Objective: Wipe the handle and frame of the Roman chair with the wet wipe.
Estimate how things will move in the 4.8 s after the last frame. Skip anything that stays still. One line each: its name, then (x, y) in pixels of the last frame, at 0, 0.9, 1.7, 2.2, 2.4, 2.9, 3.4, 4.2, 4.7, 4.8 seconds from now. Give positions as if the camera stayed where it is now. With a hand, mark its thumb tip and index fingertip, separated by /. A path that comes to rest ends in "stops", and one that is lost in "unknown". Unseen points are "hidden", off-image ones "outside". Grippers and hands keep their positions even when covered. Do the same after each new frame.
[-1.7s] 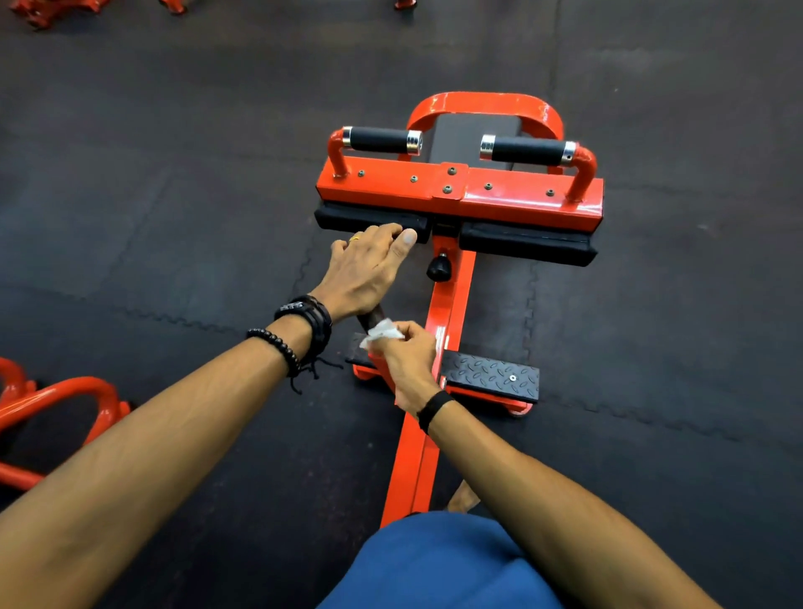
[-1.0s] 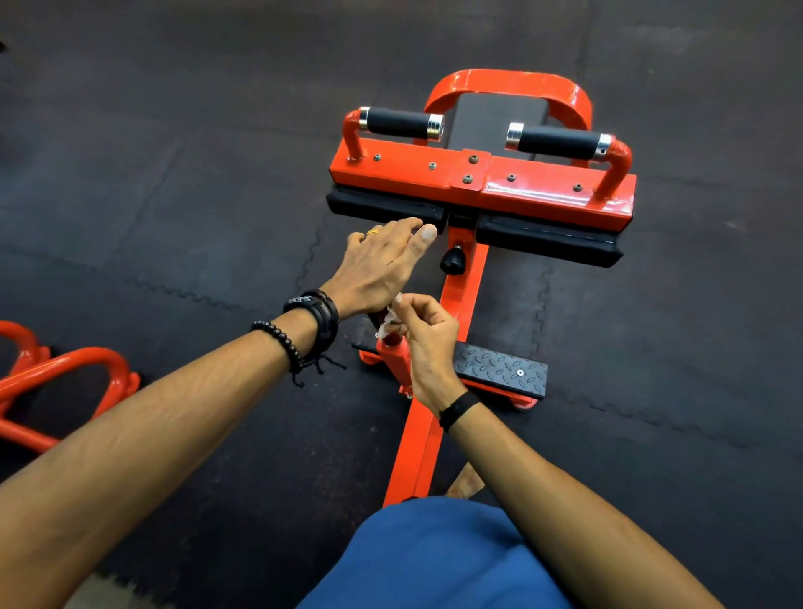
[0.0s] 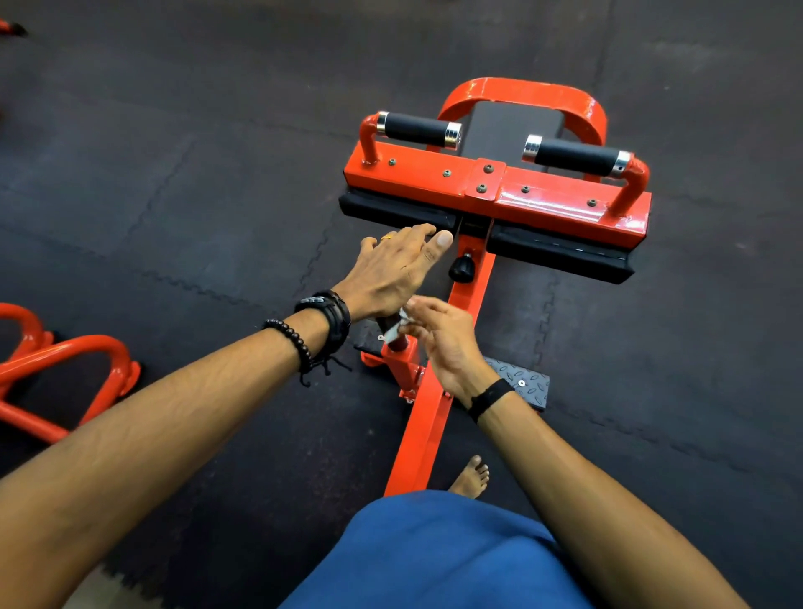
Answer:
white wet wipe: (398, 326) (401, 337) (393, 326) (403, 341) (400, 312) (605, 347) outside outside (698, 100) (649, 122)
left hand: (445, 232)/(427, 253) (446, 232)/(433, 227) (438, 228)/(432, 253) (440, 229)/(433, 256) (432, 226)/(423, 251) (561, 304)/(538, 287) (681, 331)/(622, 301) (674, 205)/(664, 204) (638, 193)/(611, 198) (630, 200)/(605, 209)
right hand: (406, 307)/(403, 306) (409, 330)/(399, 330) (407, 322)/(401, 319) (408, 344)/(409, 339) (412, 318)/(415, 313) (611, 363)/(610, 348) outside outside (697, 94)/(696, 86) (648, 125)/(644, 110)

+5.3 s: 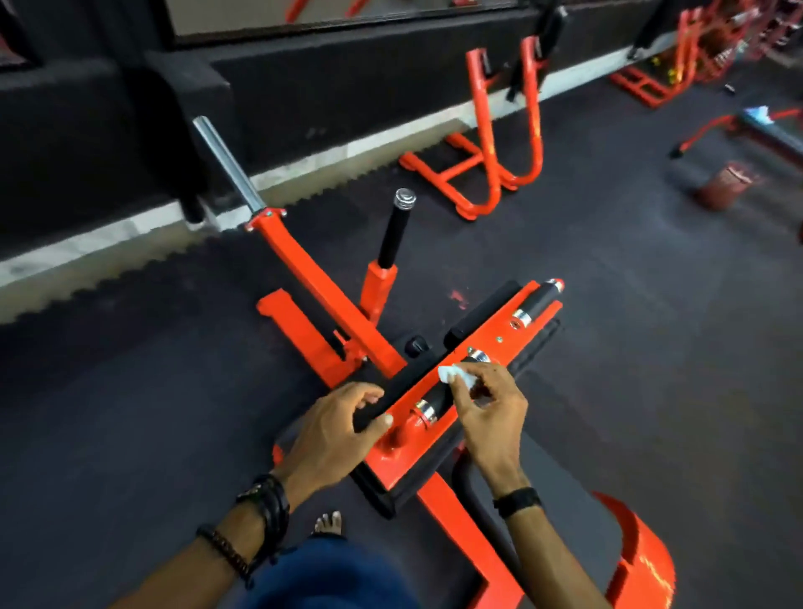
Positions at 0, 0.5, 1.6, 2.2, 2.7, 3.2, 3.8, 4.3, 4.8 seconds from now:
white wet wipe: (455, 374) (442, 377) (479, 363) (448, 415) (466, 394) (473, 387) (431, 400) (429, 387) (455, 365)
left hand: (389, 417)/(383, 393) (426, 466)/(391, 410) (427, 464)/(388, 408) (425, 464)/(387, 409) (419, 472)/(384, 405) (414, 477)/(385, 408) stops
right hand: (454, 376)/(454, 371) (442, 376)/(441, 371) (481, 359)/(482, 354) (451, 411)/(455, 408) (466, 401)/(474, 387) (479, 387)/(486, 379) (427, 394)/(426, 401) (429, 383)/(435, 375) (450, 362)/(456, 354)

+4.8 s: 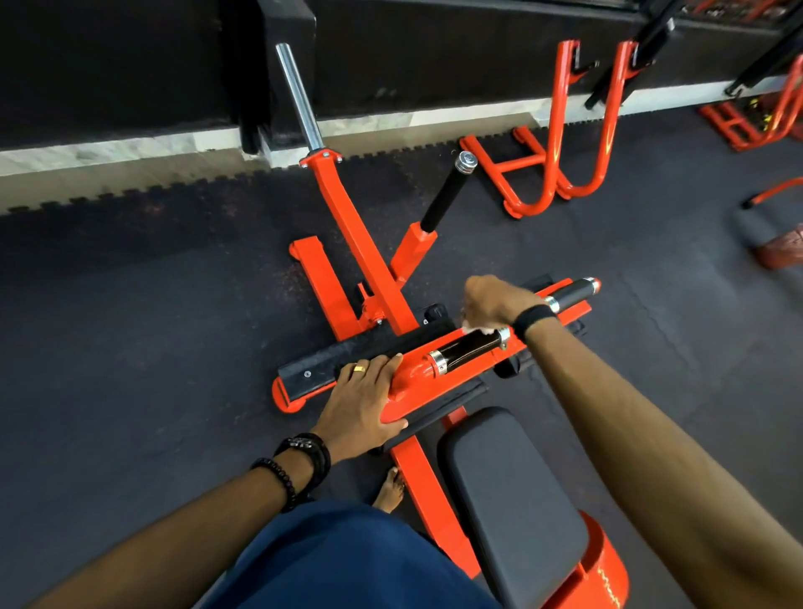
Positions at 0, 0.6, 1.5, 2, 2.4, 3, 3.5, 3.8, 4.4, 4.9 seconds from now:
white wet wipe: (477, 329) (497, 352) (436, 371) (462, 380) (513, 358) (595, 293) (590, 277) (581, 282) (590, 283) (574, 302)
left hand: (408, 423)/(397, 353) (406, 427)/(396, 354) (404, 425)/(398, 354) (406, 424)/(398, 354) (446, 391)/(422, 325) (536, 345)/(502, 290) (523, 346)/(499, 295) (524, 346)/(501, 299) stops
right hand: (472, 325)/(481, 319) (505, 352)/(505, 349) (441, 369)/(435, 359) (460, 369)/(459, 365) (509, 368)/(514, 355) (609, 299)/(604, 285) (588, 283)/(585, 286) (586, 289)/(586, 288) (590, 295)/(591, 292) (571, 317)/(574, 312)

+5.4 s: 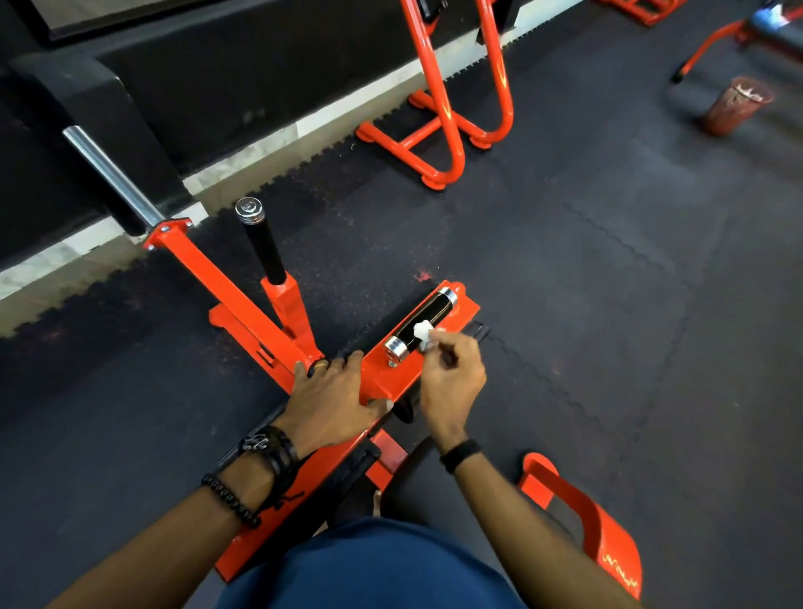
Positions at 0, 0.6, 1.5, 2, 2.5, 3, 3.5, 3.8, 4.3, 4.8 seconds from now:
white wet wipe: (423, 333) (436, 325) (437, 327) (418, 296) (414, 302) (435, 316) (395, 322) (385, 337) (395, 326) (411, 309)
left hand: (392, 398)/(360, 346) (392, 399)/(362, 351) (392, 397)/(361, 353) (390, 398)/(359, 359) (388, 396)/(355, 355) (389, 394)/(356, 351) (387, 393)/(354, 351) (385, 391)/(353, 356) (385, 389)/(353, 355) (384, 391)/(354, 362)
right hand: (434, 347)/(429, 338) (437, 329)/(437, 325) (442, 324)/(444, 316) (433, 327)/(437, 305) (419, 334)/(410, 321) (435, 323)/(446, 315) (406, 320)/(405, 325) (392, 323)/(392, 326) (396, 309)/(403, 308) (422, 293)/(415, 287)

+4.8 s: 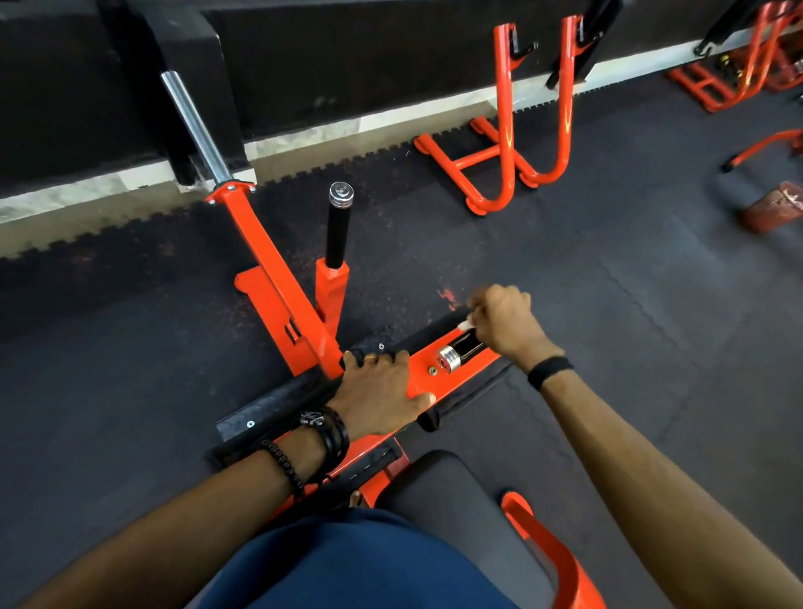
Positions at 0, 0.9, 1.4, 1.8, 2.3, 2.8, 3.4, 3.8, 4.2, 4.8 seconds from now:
white wet wipe: (467, 324) (468, 349) (486, 351) (454, 328) (487, 351) (506, 313) (469, 321) (488, 320) (511, 316) (531, 381)
left hand: (429, 395)/(401, 360) (430, 398)/(402, 371) (430, 397)/(402, 371) (429, 398)/(404, 371) (429, 400)/(405, 375) (428, 401)/(403, 379) (425, 395)/(400, 373) (423, 390)/(399, 368) (430, 384)/(405, 356) (424, 340)/(408, 350)
right hand: (482, 312)/(475, 305) (476, 354)/(475, 347) (482, 352)/(485, 351) (464, 346)/(460, 331) (482, 359)/(485, 343) (512, 315)/(511, 317) (486, 337)/(469, 334) (502, 327)/(489, 326) (525, 324)/(513, 321) (537, 382)/(531, 381)

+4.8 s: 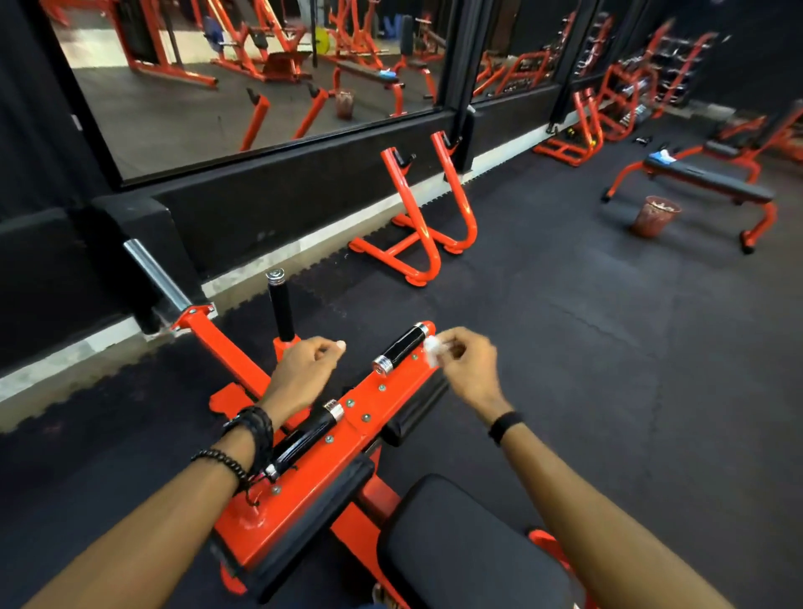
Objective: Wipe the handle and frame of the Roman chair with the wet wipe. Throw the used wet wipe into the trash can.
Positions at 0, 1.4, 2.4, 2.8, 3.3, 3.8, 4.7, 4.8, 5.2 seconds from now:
white wet wipe: (434, 350) (288, 430) (418, 518) outside hidden hidden outside outside outside
left hand: (345, 341)/(341, 357) (255, 478)/(249, 476) (368, 526)/(365, 491) outside unknown
right hand: (440, 351)/(432, 348) (314, 429)/(300, 436) (432, 504)/(431, 520) outside unknown

